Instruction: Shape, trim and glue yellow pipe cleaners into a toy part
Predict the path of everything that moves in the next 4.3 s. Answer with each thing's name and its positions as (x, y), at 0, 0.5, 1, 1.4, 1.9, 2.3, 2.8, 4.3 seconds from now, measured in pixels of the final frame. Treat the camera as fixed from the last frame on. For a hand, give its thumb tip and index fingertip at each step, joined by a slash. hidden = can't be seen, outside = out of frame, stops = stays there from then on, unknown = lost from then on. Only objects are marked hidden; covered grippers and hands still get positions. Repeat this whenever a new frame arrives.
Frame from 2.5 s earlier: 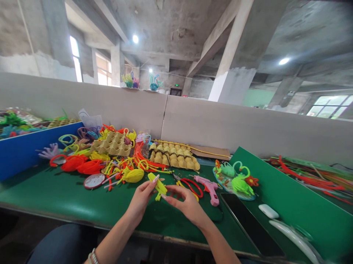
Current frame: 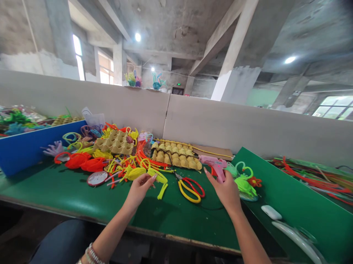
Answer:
large looped yellow pipe cleaner piece: (158, 175) (160, 176) (161, 177) (161, 177) (161, 176) (160, 175) (159, 175) (142, 163)
pink hot glue gun: (216, 166) (195, 171) (193, 172) (193, 171) (194, 172) (194, 172) (195, 172) (210, 181)
left hand: (158, 176)/(156, 182) (160, 178)/(159, 181) (161, 179)/(161, 182) (161, 180)/(161, 181) (160, 179)/(160, 182) (160, 178)/(160, 182) (159, 177)/(159, 181) (141, 166)/(140, 167)
right hand: (207, 171)/(216, 173) (193, 180)/(198, 176) (193, 181)/(197, 176) (194, 181)/(197, 176) (194, 181)/(198, 177) (196, 182)/(199, 176) (196, 181)/(199, 177) (205, 182)/(210, 183)

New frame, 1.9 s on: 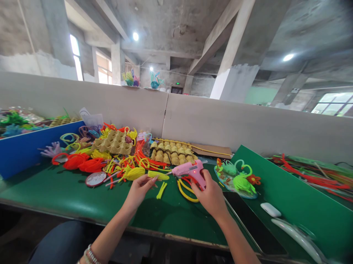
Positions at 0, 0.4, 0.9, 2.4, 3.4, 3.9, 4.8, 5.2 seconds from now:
large looped yellow pipe cleaner piece: (159, 176) (158, 175) (157, 175) (140, 163) (151, 171) (154, 175) (161, 182) (161, 182)
small folded yellow pipe cleaner piece: (162, 191) (162, 191) (162, 191) (162, 191) (160, 192) (174, 178) (168, 181) (167, 181)
pink hot glue gun: (191, 171) (192, 171) (192, 171) (209, 180) (209, 184) stops
left hand: (159, 179)/(159, 181) (158, 178)/(158, 181) (158, 177)/(157, 181) (139, 166)/(138, 166) (151, 172)/(150, 175) (154, 175)/(153, 177) (161, 182)/(159, 181) (161, 182)/(160, 182)
right hand: (193, 180)/(196, 175) (195, 181)/(197, 175) (194, 180)/(198, 175) (205, 181)/(209, 182) (162, 192)/(163, 189) (176, 179)/(176, 177) (171, 182)/(174, 178) (170, 182)/(173, 179)

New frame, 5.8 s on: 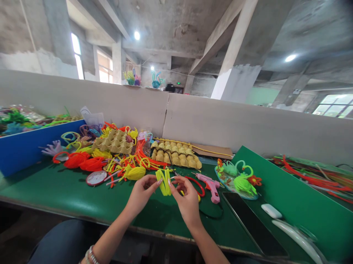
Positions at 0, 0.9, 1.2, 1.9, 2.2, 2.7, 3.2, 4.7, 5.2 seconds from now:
right hand: (170, 183)/(173, 179) (169, 185)/(168, 179) (169, 187)/(169, 181) (168, 187)/(168, 181) (168, 187)/(168, 181) (169, 188)/(168, 180) (169, 189)/(167, 180) (169, 190)/(167, 185) (169, 190)/(167, 186)

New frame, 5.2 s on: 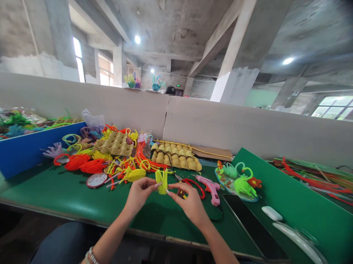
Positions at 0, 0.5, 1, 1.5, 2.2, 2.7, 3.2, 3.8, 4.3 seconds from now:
large looped yellow pipe cleaner piece: (160, 183) (161, 182) (161, 182) (147, 169) (160, 179) (164, 182) (164, 182) (164, 183) (162, 187)
small folded yellow pipe cleaner piece: (165, 181) (165, 182) (165, 182) (151, 165) (164, 177) (167, 180) (167, 181) (168, 181) (165, 184)
left hand: (160, 185)/(158, 185) (161, 185)/(159, 185) (162, 185)/(159, 185) (148, 178)/(150, 169) (158, 181)/(147, 169) (162, 185)/(154, 173) (161, 186)/(157, 177) (163, 185)/(161, 180) (162, 185)/(159, 183)
right hand: (169, 192)/(168, 188) (169, 192)/(168, 188) (170, 192)/(168, 188) (176, 182)/(172, 182) (165, 196)/(168, 180) (167, 192)/(167, 185) (169, 193)/(167, 186) (167, 194)/(168, 184) (166, 197)/(165, 184)

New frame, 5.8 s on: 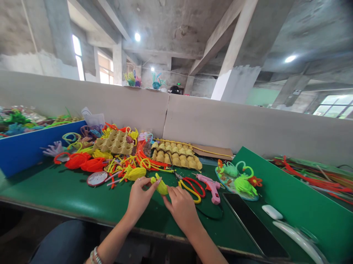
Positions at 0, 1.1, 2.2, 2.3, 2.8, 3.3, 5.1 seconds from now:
right hand: (165, 193)/(166, 187) (163, 198)/(166, 192) (165, 195)/(167, 193) (166, 195)/(167, 194) (168, 190)/(167, 195) (168, 192)/(166, 199) (244, 219)/(247, 215)

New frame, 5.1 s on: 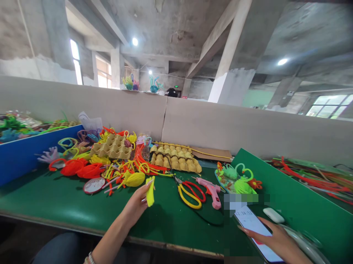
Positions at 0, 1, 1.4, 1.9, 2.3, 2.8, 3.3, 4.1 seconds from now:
right hand: (245, 224)/(249, 219) (167, 215)/(167, 185) (165, 211)/(166, 184) (164, 208)/(166, 185) (164, 208)/(166, 187) (166, 203)/(165, 188) (167, 202)/(165, 194) (169, 201)/(167, 194)

